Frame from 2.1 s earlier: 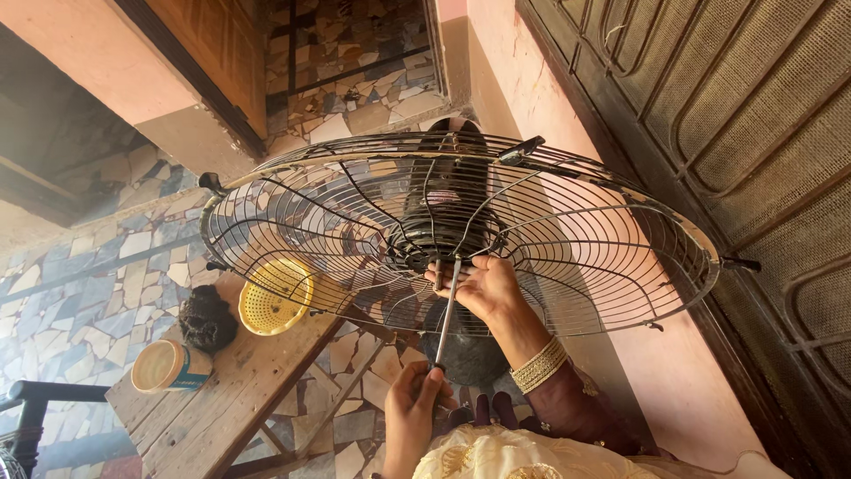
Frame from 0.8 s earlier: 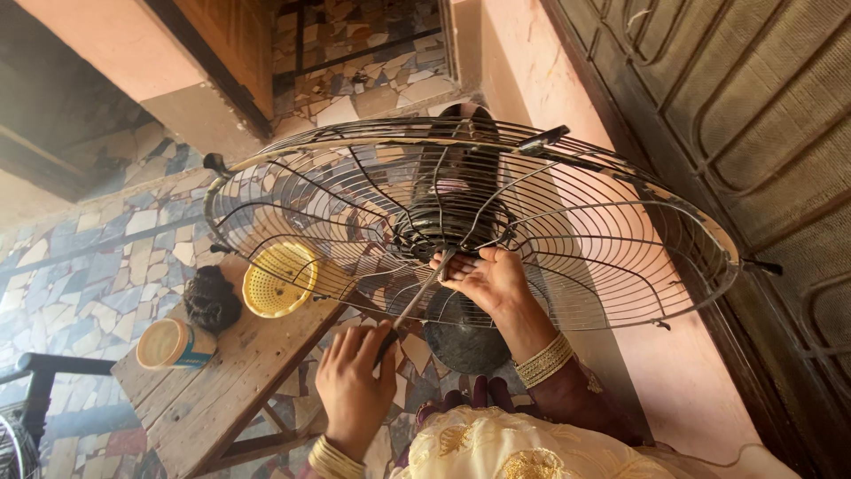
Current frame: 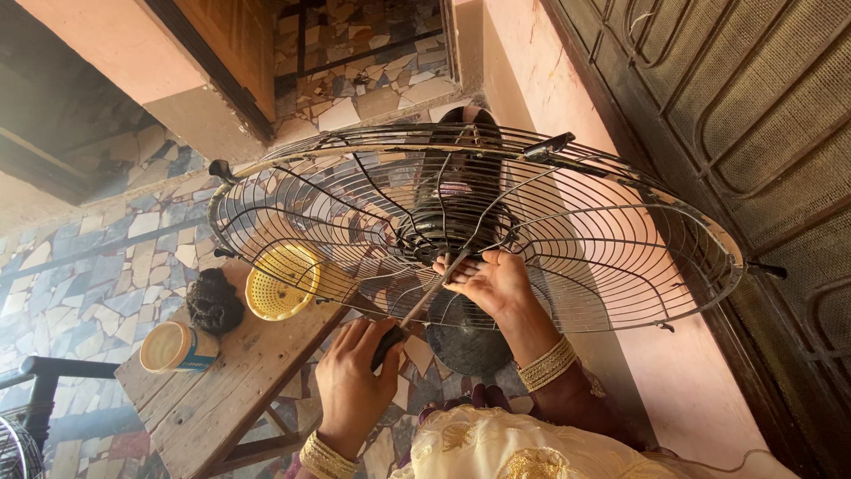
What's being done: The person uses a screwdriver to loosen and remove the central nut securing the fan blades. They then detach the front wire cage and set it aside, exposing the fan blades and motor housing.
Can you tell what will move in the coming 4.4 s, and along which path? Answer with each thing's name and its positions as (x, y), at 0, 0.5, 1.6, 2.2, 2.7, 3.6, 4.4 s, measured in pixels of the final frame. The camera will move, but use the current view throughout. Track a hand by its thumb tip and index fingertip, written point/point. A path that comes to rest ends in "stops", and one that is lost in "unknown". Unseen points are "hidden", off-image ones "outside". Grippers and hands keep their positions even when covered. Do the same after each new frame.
black-handled screwdriver: (415, 311) (412, 318) (242, 174) (242, 167) (225, 163) (185, 263) outside
black wire rear fan cage: (469, 233) (469, 233) (468, 231) (470, 232) (466, 234) (434, 299) (320, 392)
left hand: (395, 344)/(392, 324) (386, 353)/(379, 331) (276, 222)/(238, 194) (273, 190)/(250, 202) (274, 190)/(255, 196) (239, 282)/(223, 276) outside
right hand: (482, 254)/(453, 258) (482, 253)/(456, 255) (486, 250)/(485, 251) (487, 247)/(490, 255) (503, 284)/(508, 275) (526, 375)/(537, 409) (512, 352)/(524, 366)

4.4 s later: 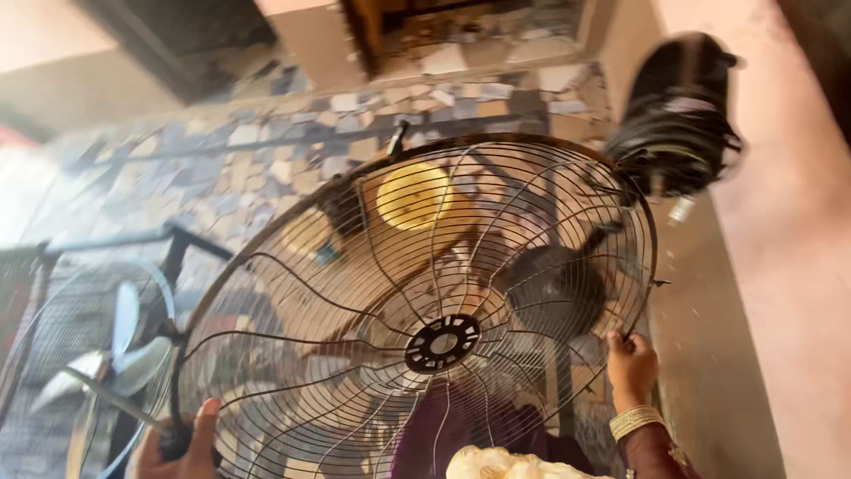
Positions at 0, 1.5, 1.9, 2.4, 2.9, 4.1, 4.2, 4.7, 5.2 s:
black-handled screwdriver: (126, 406) outside outside outside outside (44, 25) (79, 42) (140, 60) (119, 34)
black wire rear fan cage: (432, 333) (101, 165) (70, 161) (44, 147) (25, 146) outside stops
left hand: (212, 403)/(201, 423) (37, 438)/(45, 452) (45, 412)/(47, 423) (38, 418)/(38, 426) (32, 433)/(15, 455) (240, 227)/(234, 217) (251, 224)/(245, 215) (274, 223)/(270, 218) (261, 235)/(262, 235)
right hand: (606, 328)/(615, 344) (251, 185)/(263, 187) (250, 209)/(261, 208) (244, 207)/(255, 206) (241, 210)/(251, 203) (272, 190)/(270, 194) (270, 179)/(270, 184) (309, 179)/(309, 178) (333, 180)/(333, 178)

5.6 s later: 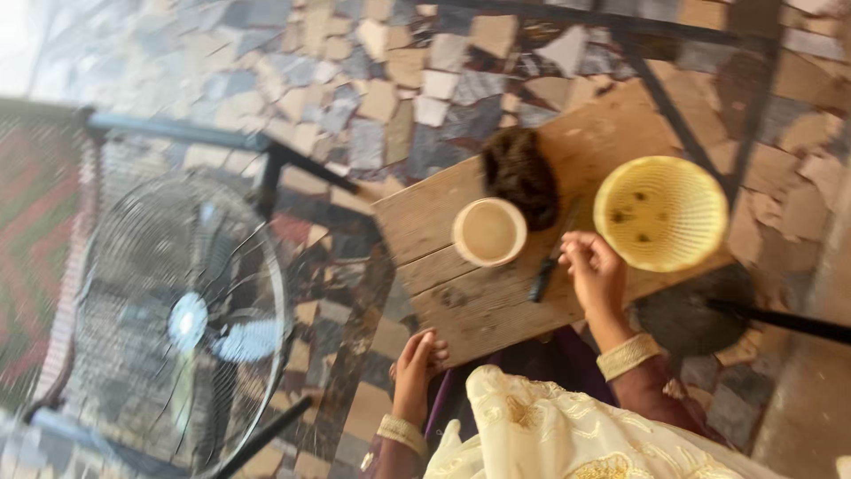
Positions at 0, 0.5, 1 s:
black wire rear fan cage: (186, 322) (186, 322) (269, 363)
left hand: (426, 339)/(434, 333) (337, 428)/(361, 410) (381, 457)/(369, 444)
right hand: (565, 244)/(561, 239) (397, 332)/(414, 321) (415, 355)/(417, 349)

